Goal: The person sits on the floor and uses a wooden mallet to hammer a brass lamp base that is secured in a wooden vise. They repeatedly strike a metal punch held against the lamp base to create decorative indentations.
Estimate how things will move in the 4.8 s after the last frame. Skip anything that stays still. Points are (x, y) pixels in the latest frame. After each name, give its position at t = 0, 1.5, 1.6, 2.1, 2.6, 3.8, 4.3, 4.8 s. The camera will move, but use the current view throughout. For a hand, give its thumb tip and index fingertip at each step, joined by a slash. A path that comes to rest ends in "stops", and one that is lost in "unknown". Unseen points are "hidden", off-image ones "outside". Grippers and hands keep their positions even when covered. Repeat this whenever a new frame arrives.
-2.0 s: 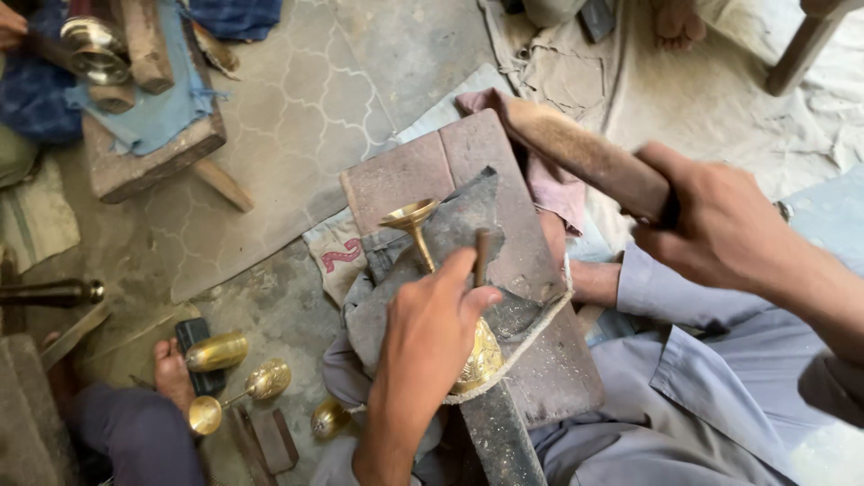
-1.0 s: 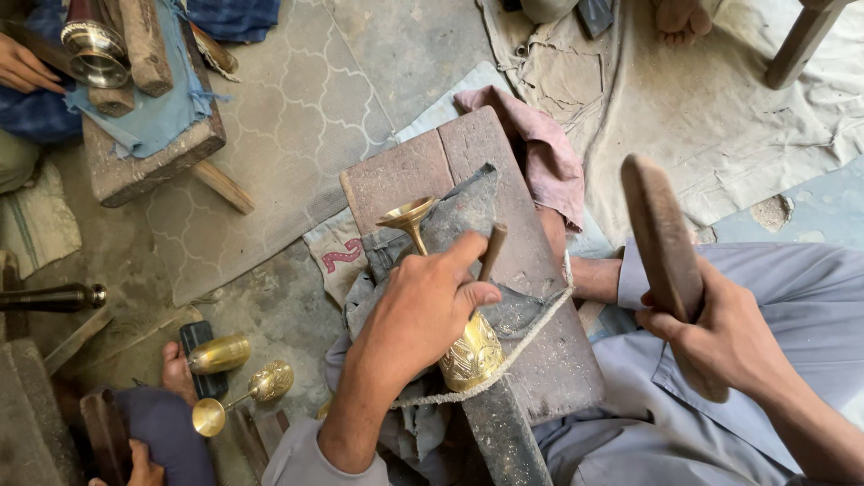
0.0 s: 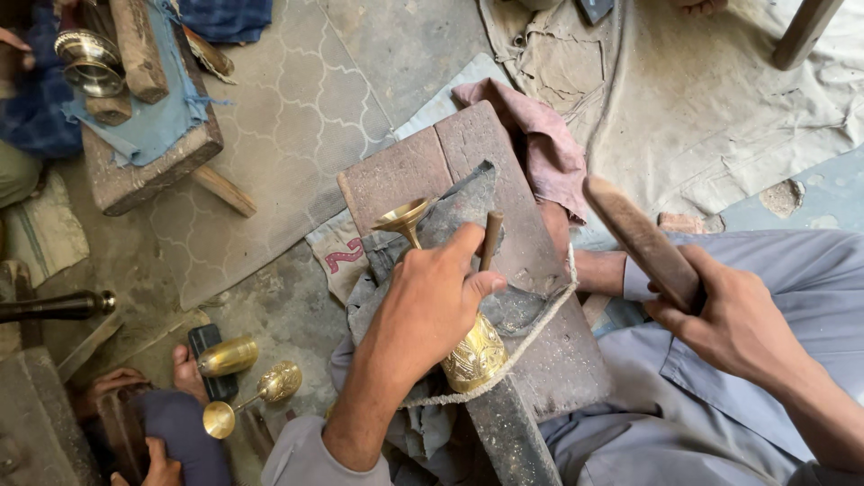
flat wooden mallet: (659, 261) (625, 203) (602, 216) (625, 190) (628, 188) (622, 228) (609, 221) (702, 184)
slim metal punch: (487, 252) (452, 312) (451, 314) (445, 325) (463, 267) (435, 336) (452, 320) (393, 339)
left hand: (504, 276)/(477, 253) (469, 302)/(449, 310) (462, 302)/(442, 304) (466, 302)/(442, 305) (485, 280)/(460, 275) (461, 323)/(441, 331) (474, 315)/(449, 319) (419, 335)/(407, 332)
right hand: (650, 304)/(670, 270) (592, 225)/(574, 162) (587, 237)/(572, 167) (590, 190)/(572, 158) (644, 196)/(598, 175) (613, 262)/(610, 177) (576, 219)/(568, 185) (728, 211)/(736, 166)

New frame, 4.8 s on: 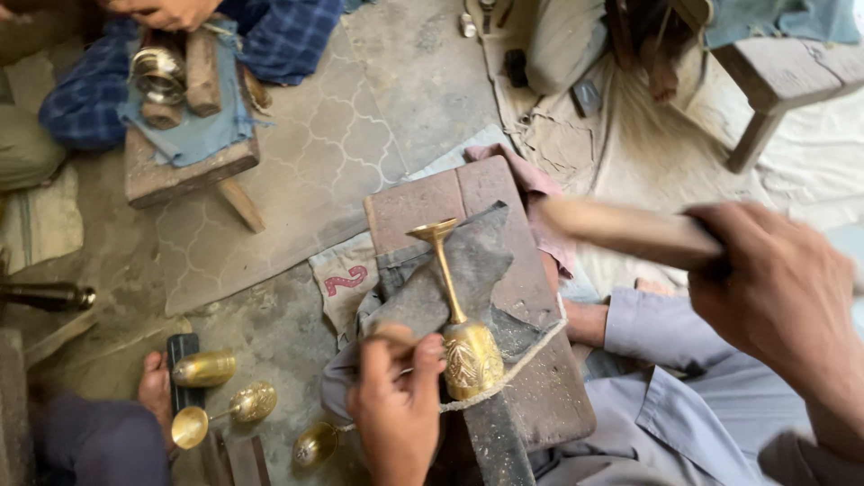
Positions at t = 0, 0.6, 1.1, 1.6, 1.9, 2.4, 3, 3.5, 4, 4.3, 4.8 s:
flat wooden mallet: (682, 243) (792, 335) (759, 329) (723, 322) (700, 318) (537, 244) (552, 209) (544, 202) (565, 225) (517, 207) (522, 185)
slim metal punch: (405, 343) (390, 395) (382, 412) (414, 334) (445, 305) (460, 308) (456, 306) (458, 304) (453, 324) stops
left hand: (432, 341)/(418, 339) (398, 391)/(389, 386) (404, 408)/(380, 395) (442, 339)/(411, 315) (473, 319)/(441, 299) (480, 322)/(451, 297) (480, 317)/(454, 303) (480, 317)/(454, 304) (481, 329)/(451, 332) (485, 330)/(459, 332) (481, 325)/(456, 320)
right hand: (702, 267)/(708, 231) (750, 352)/(761, 344) unknown

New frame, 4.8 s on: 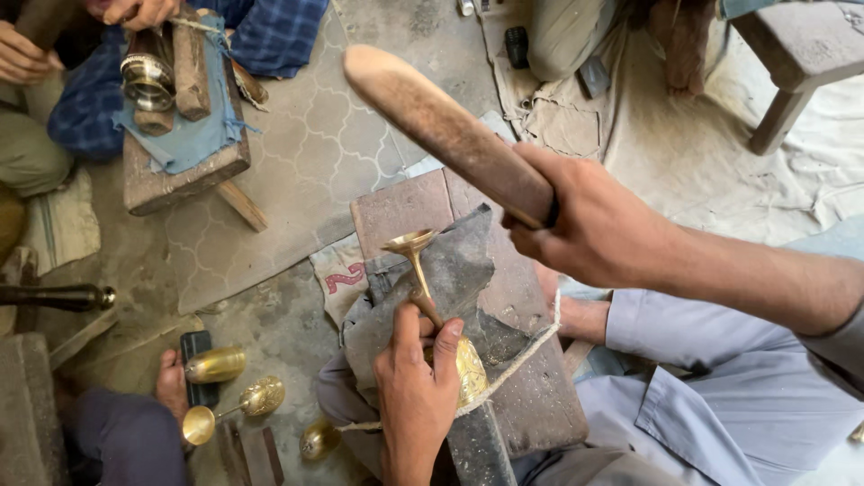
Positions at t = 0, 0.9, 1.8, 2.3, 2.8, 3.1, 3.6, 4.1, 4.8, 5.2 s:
flat wooden mallet: (493, 169) (575, 192) (582, 186) (522, 204) (597, 189) (508, 214) (575, 211) (473, 220) (561, 210) (581, 224)
slim metal punch: (432, 313) (438, 313) (435, 321) (427, 319) (431, 325) (421, 323) (421, 324) (417, 326) (410, 324) (437, 321)
left hand: (457, 317)/(433, 313) (461, 318)/(439, 306) (453, 319)/(437, 311) (452, 320)/(438, 323) (449, 323)/(438, 321) (445, 323)/(437, 323) (441, 325)/(432, 321) (441, 328)/(427, 315) (434, 322)/(418, 309) (460, 321)/(439, 313)
right hand: (528, 225)/(519, 199) (568, 190)/(555, 177) (573, 185)/(561, 186) (572, 182)/(532, 159) (575, 187)/(537, 163) (546, 194)/(513, 173) (531, 215)/(529, 194) (530, 226)/(498, 189) (588, 238)/(575, 192) (634, 250)/(569, 165)

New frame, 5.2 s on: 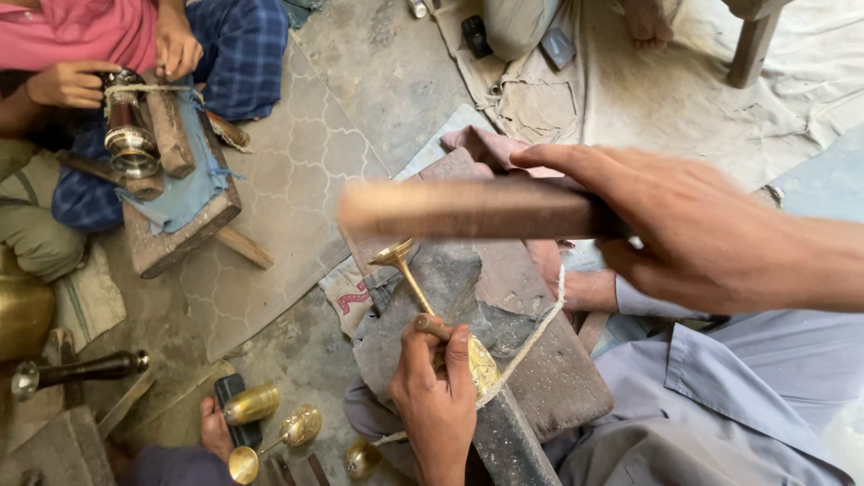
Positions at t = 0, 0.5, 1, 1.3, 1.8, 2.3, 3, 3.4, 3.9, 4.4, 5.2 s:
flat wooden mallet: (560, 211) (549, 211) (603, 228) (619, 234) (530, 245) (515, 263) (533, 263) (522, 252) (530, 261) (538, 278) (641, 287)
slim metal punch: (440, 331) (440, 332) (442, 336) (400, 352) (463, 340) (462, 334) (467, 334) (465, 333) (461, 332) (458, 342) (451, 337)
left hand: (463, 327)/(442, 322) (460, 330)/(443, 324) (460, 330)/(443, 327) (430, 350)/(407, 337) (480, 346)/(469, 326) (483, 349)/(475, 330) (485, 349)/(478, 324) (483, 350)/(479, 325) (482, 351)/(477, 326) (473, 355)/(468, 340) (469, 354)/(448, 315)
right hand: (618, 227)/(537, 155) (592, 239)/(523, 197) (594, 247)/(538, 200) (620, 280)/(651, 213) (551, 297)/(548, 248) (534, 290)/(536, 248) (564, 294)/(555, 256) (541, 277)/(537, 253) (566, 259)/(555, 247) (571, 289)/(572, 253) (647, 319)/(642, 269)

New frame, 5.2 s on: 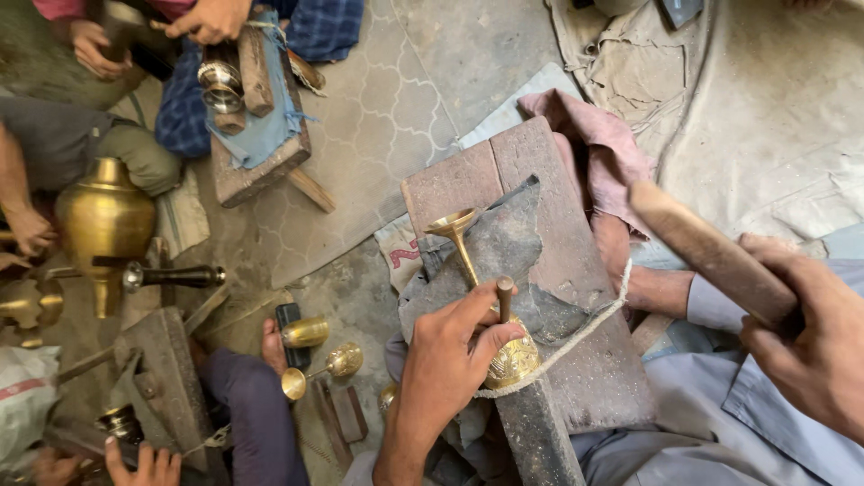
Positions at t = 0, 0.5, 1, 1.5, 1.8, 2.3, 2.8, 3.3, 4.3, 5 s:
flat wooden mallet: (743, 281) (715, 261) (699, 286) (721, 294) (708, 290) (705, 309) (715, 297) (742, 295) (726, 292) (735, 294)
slim metal punch: (505, 308) (515, 313) (513, 313) (516, 315) (517, 313) (516, 319) (520, 315) (522, 311) (520, 308) (523, 302)
left hand: (521, 329)/(505, 285) (531, 333)/(515, 297) (528, 330)/(512, 297) (529, 334)/(516, 299) (530, 334)/(519, 301) (530, 334)/(516, 308) (528, 335)/(516, 306) (531, 334)/(519, 306) (524, 331)/(519, 299) (529, 330)/(521, 295)
right hand: (741, 318)/(748, 260) (708, 312)/(688, 233) (718, 311)/(703, 224) (727, 314)/(715, 233) (720, 323)/(716, 253) (733, 320)/(706, 265) (725, 308)/(727, 238) (719, 309)/(718, 247) (740, 315)/(726, 254) (742, 307)/(731, 252)

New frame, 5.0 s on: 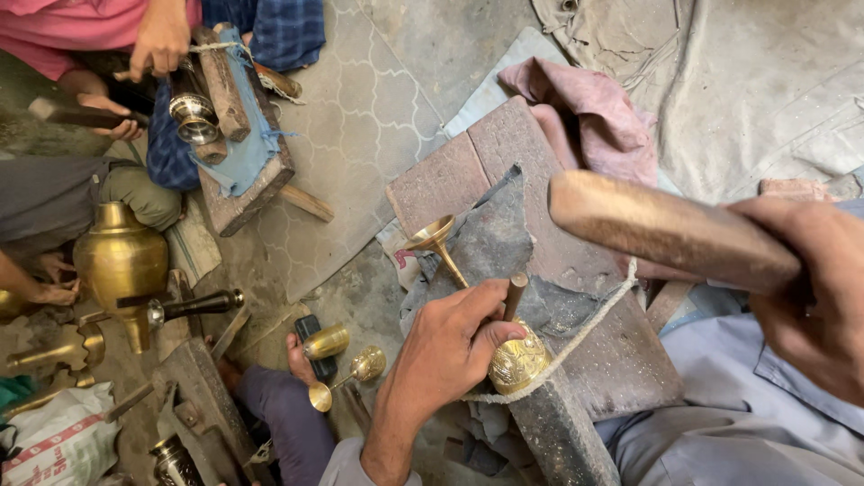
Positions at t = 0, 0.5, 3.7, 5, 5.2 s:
flat wooden mallet: (749, 257) (745, 237) hidden (662, 197) (677, 215)
slim metal punch: (513, 301) (511, 294) (502, 289) (492, 303) (499, 307)
left hand: (523, 329)/(510, 294) (522, 324)/(504, 295) (511, 322)/(497, 279) (510, 332)/(491, 315) (517, 337)/(491, 320)
right hand: (761, 269)/(739, 211) (729, 286)/(711, 210) unknown

